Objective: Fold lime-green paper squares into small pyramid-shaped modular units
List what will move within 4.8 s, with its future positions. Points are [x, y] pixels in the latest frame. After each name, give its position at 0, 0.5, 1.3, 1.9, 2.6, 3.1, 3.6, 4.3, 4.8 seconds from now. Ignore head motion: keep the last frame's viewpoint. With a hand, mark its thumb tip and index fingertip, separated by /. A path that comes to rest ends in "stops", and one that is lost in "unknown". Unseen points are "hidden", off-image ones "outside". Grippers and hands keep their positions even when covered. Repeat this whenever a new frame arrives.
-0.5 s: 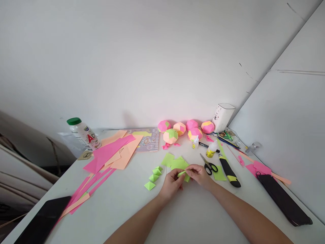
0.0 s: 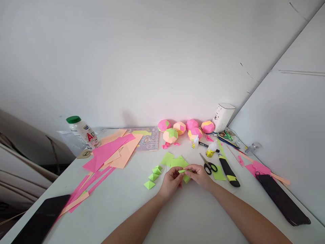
left hand: [185, 172]/[183, 170] [185, 172]/[183, 171] [185, 171]/[183, 175] [179, 168]/[177, 173] [186, 175]/[182, 178] [181, 170]/[178, 174] [185, 174]/[182, 177] [179, 167]/[176, 172] [180, 167]/[178, 168]
right hand: [186, 172]/[183, 170] [186, 172]/[184, 172] [186, 172]/[185, 174] [186, 172]/[186, 173] [187, 175]/[187, 177] [190, 168]/[192, 170] [186, 175]/[188, 177] [189, 168]/[190, 170] [188, 169]/[185, 170]

